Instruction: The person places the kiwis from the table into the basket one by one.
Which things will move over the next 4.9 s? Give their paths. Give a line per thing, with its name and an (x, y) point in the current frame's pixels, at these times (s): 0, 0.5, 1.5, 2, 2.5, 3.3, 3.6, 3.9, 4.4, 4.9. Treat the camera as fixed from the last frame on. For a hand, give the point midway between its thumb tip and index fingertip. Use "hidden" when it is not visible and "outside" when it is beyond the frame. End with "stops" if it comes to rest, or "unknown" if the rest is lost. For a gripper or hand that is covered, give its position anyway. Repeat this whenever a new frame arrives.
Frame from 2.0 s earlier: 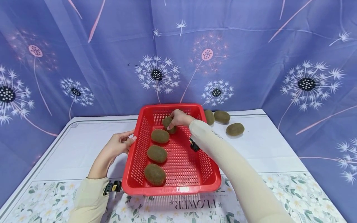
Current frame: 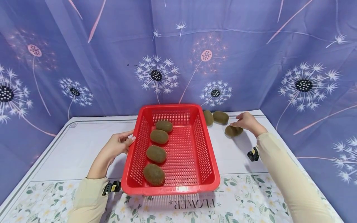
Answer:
brown kiwi: (234, 130) (232, 131) (225, 113) (208, 99) (183, 104) (179, 126) stops
right hand: (235, 120) (235, 129) (229, 110) (211, 96) (183, 103) (178, 125) (179, 126) (182, 123) (183, 107) (210, 101)

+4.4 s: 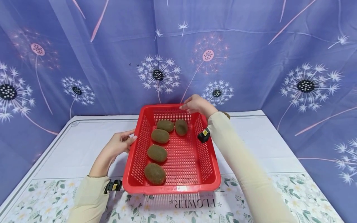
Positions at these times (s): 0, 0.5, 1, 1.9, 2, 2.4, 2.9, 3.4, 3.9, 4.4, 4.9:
brown kiwi: (209, 117) (209, 117) (209, 117) (208, 118) (208, 117) (209, 118) (213, 114) (213, 107) (195, 113) (182, 125) (179, 134)
right hand: (185, 106) (211, 101) (211, 110) (209, 120) (209, 119) (211, 117) (216, 112) (216, 106) (198, 112) (185, 124) (181, 134)

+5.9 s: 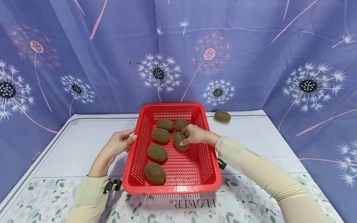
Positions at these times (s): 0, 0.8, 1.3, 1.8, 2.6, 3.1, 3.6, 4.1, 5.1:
brown kiwi: (222, 116) (222, 116) (222, 116) (222, 116) (221, 118) (220, 119) (219, 114) (214, 107) (177, 104)
right hand: (183, 139) (186, 122) (207, 104) (225, 106) (224, 115) (224, 117) (222, 113) (217, 104) (179, 103)

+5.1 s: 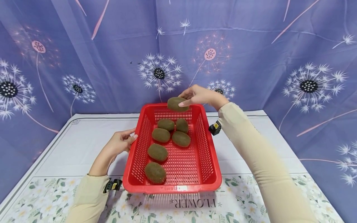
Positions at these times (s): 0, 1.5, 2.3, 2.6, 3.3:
brown kiwi: (178, 104) (174, 152) (179, 159) stops
right hand: (180, 103) (176, 150) (179, 156) (178, 152) (172, 133)

